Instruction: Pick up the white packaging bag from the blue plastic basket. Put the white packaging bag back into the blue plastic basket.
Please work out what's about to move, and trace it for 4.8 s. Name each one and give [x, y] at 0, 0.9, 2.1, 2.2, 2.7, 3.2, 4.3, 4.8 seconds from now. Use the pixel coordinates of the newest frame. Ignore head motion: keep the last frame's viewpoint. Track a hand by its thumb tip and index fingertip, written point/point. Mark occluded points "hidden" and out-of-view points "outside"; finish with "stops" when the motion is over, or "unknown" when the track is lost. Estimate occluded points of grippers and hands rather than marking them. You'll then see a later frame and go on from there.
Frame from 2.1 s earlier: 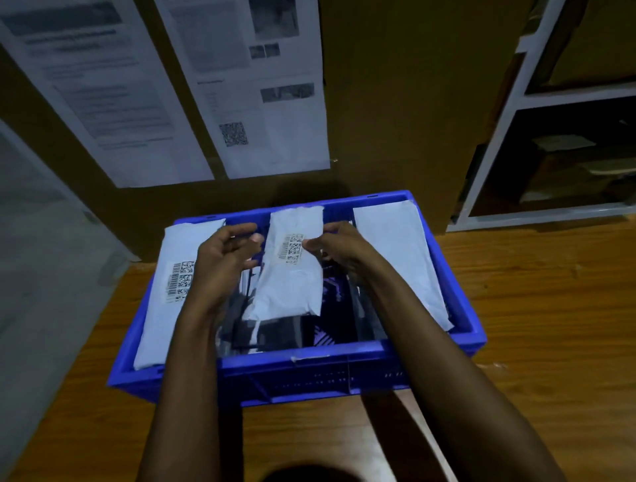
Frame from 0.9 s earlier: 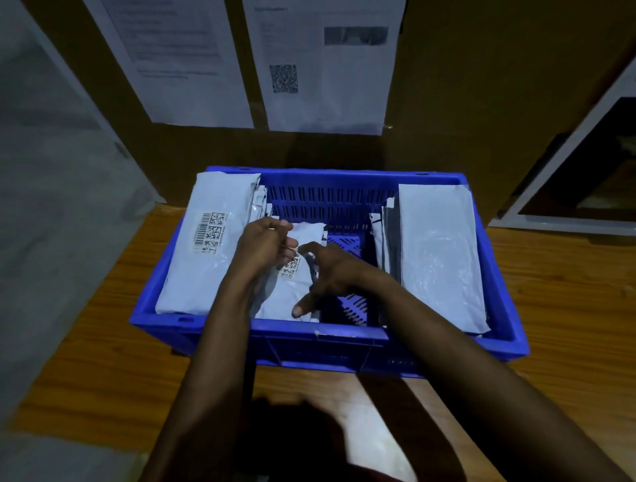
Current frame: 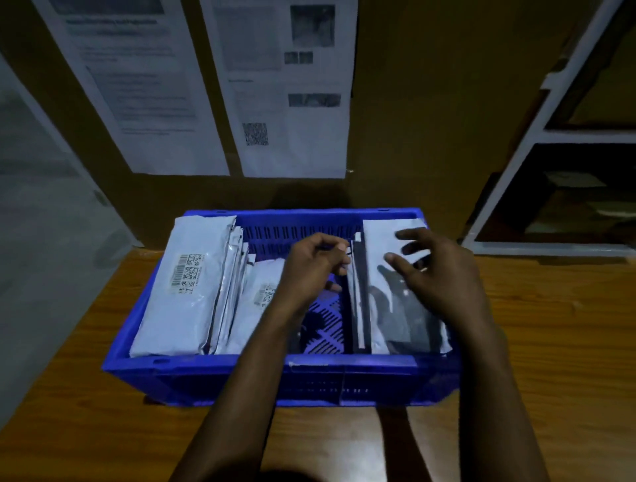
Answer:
white packaging bag with black stripe: [397, 288] [396, 262] [398, 264] [397, 265] [408, 263] [404, 245] [397, 308] [392, 262]
left hand: [338, 247]/[344, 248] [373, 247]/[367, 236] [310, 247]/[311, 240] [301, 250]/[315, 239] [308, 256]/[315, 239] [307, 241]/[309, 244] [328, 205]/[330, 209] [337, 253]/[338, 248]
right hand: [386, 253]/[396, 233] [412, 253]/[427, 230] [475, 251]/[495, 245] [470, 255]/[485, 255] [479, 281]/[476, 251] [478, 260]/[468, 270] [400, 275]/[392, 263] [412, 254]/[411, 242]

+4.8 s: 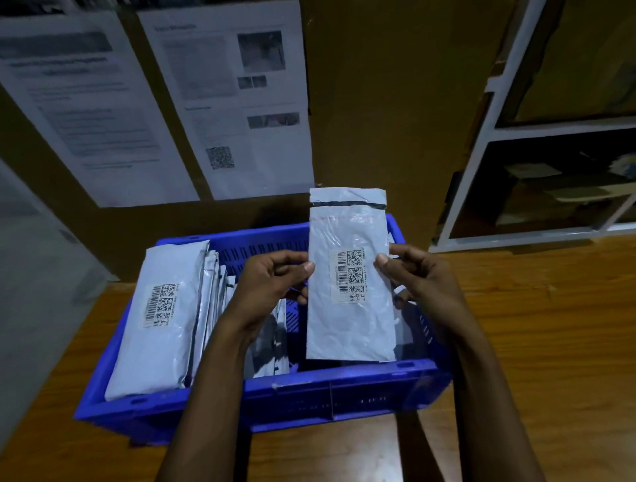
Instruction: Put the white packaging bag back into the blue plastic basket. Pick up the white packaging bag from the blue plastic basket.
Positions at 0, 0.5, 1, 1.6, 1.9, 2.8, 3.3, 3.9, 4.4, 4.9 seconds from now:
white packaging bag with black stripe: [349, 275] [252, 299] [237, 328] [226, 330] [229, 322] [226, 326] [254, 335] stops
white packaging bag with black stripe: [405, 323] [405, 323] [405, 323] [405, 323] [405, 323] [405, 323] [405, 323] [405, 323] [374, 294] [356, 292]
left hand: [310, 269]/[310, 263] [235, 276]/[231, 276] [243, 310]/[239, 295] [243, 318]/[244, 305] [230, 325]/[237, 316] [246, 356]/[249, 355] [232, 338]/[239, 342] [294, 285]/[296, 284] [370, 289]/[351, 297] [330, 273]/[332, 273]
right hand: [380, 262]/[379, 249] [298, 282]/[301, 286] [267, 320]/[279, 321] [259, 379]/[243, 321] [251, 374]/[245, 312] [256, 359]/[246, 301] [278, 295]/[263, 283] [357, 237]/[355, 227] [393, 254]/[392, 246] [388, 261]/[384, 250]

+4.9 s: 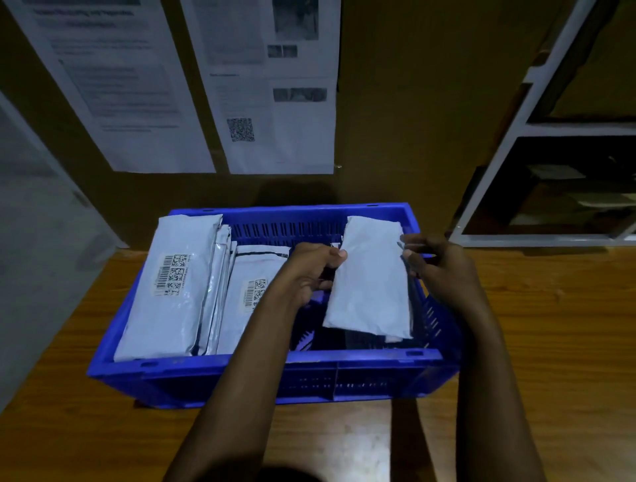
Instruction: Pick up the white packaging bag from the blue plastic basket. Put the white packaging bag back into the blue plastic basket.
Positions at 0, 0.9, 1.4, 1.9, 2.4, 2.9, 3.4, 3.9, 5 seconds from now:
white packaging bag with black stripe: [372, 277] [382, 266] [377, 243] [382, 233] [380, 231] [369, 249] [355, 283] [328, 257] [251, 283]
left hand: [344, 257]/[345, 257] [337, 269]/[333, 275] [297, 248]/[308, 232] [301, 240]/[307, 229] [307, 225]/[309, 226] [308, 242]/[303, 227] [311, 226]/[314, 212] [300, 257]/[296, 250] [265, 292]/[270, 295]
right hand: [403, 250]/[400, 239] [435, 238]/[460, 222] [449, 244]/[439, 234] [449, 262]/[448, 240] [452, 245]/[450, 236] [437, 248]/[441, 230] [379, 271]/[372, 266] [352, 249]/[358, 250] [278, 285]/[286, 286]

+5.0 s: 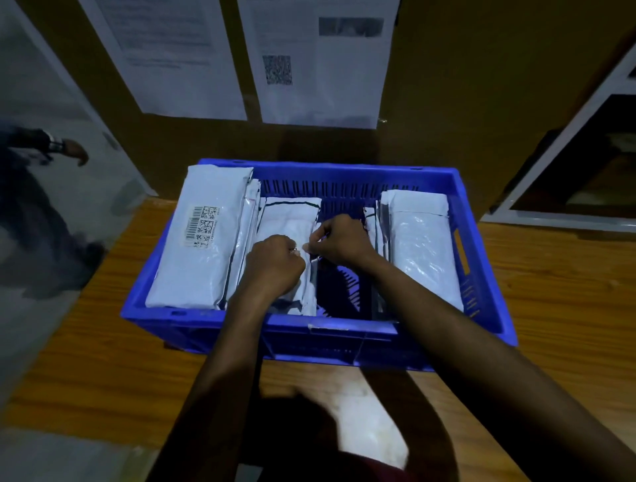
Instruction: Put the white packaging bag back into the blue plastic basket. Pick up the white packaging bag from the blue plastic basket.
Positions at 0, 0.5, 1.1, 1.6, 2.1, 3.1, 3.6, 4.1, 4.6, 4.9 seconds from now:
white packaging bag with yellow-marked label: [422, 248] [422, 248] [430, 258] [469, 227] [477, 228] [449, 212] [445, 208] [432, 217] [447, 198] [439, 218]
left hand: [294, 253]/[298, 257] [384, 239]/[381, 229] [411, 257]/[407, 247] [426, 230]/[426, 198] [385, 215]/[381, 213] [336, 184]/[352, 196] [354, 199]/[348, 179] [359, 210]/[352, 184] [380, 243]/[360, 218] [384, 225]/[374, 207]
right hand: [306, 248]/[314, 249] [410, 223]/[421, 214] [423, 234]/[420, 219] [505, 174]/[534, 164] [527, 213]/[526, 212] [499, 239]/[509, 216] [521, 230]/[521, 205] [505, 233]/[516, 207] [497, 226]/[501, 199] [472, 228]/[472, 211]

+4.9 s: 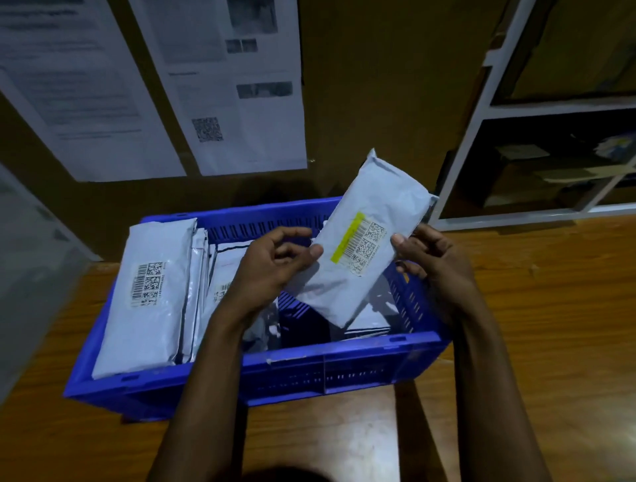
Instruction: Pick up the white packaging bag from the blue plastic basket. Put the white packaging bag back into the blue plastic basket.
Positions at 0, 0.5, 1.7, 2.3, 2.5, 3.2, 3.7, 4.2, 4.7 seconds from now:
white packaging bag with yellow-marked label: [362, 238] [307, 243] [235, 291] [228, 293] stops
white packaging bag with yellow label and black stripe: [372, 308] [372, 308] [372, 308] [372, 308] [356, 271] [371, 273] [357, 274] hidden [403, 285]
left hand: [319, 252]/[311, 237] [279, 244]/[270, 234] [274, 266]/[261, 242] [343, 267]/[329, 270] [342, 268]/[320, 269] [348, 268]/[337, 271] [353, 267]/[337, 267] [324, 232]/[322, 225] [314, 263]/[314, 249]
right hand: [395, 242]/[393, 227] [335, 229]/[340, 217] [279, 246]/[284, 246] [345, 243]/[352, 238] [354, 239]/[359, 232] [354, 247]/[356, 248] [373, 254]/[358, 244] [396, 213]/[398, 202] [423, 229]/[438, 208]

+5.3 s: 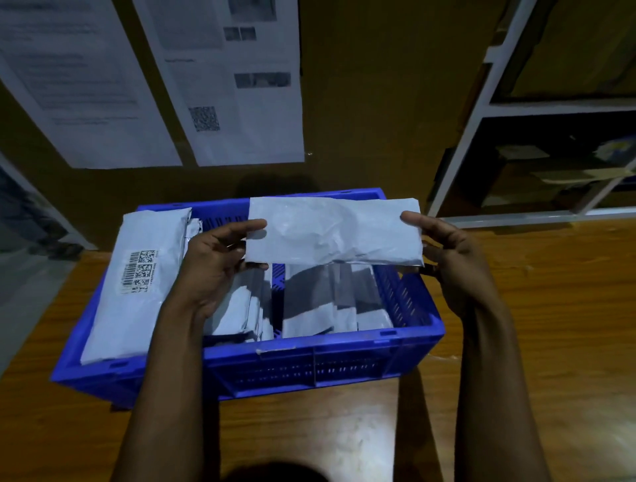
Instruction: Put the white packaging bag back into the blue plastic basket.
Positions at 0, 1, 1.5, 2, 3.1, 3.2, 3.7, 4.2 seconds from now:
white packaging bag with yellow label and black stripe: [334, 232] [321, 231] [333, 240] [333, 253] [222, 266] [219, 277] [221, 280] [209, 275]
left hand: [248, 253]/[265, 227] [249, 219]/[250, 225] [300, 217]/[289, 194] [342, 221]/[342, 225] [213, 226]/[191, 223] [207, 229]/[192, 220] [238, 258]/[240, 234] [283, 244]/[289, 236]
right hand: [419, 243]/[404, 218] [404, 229]/[396, 230] [408, 214]/[399, 227] [388, 198]/[374, 217] [249, 257]/[256, 256] [243, 266]/[255, 264] [270, 245]/[273, 240] [290, 274]/[306, 262]

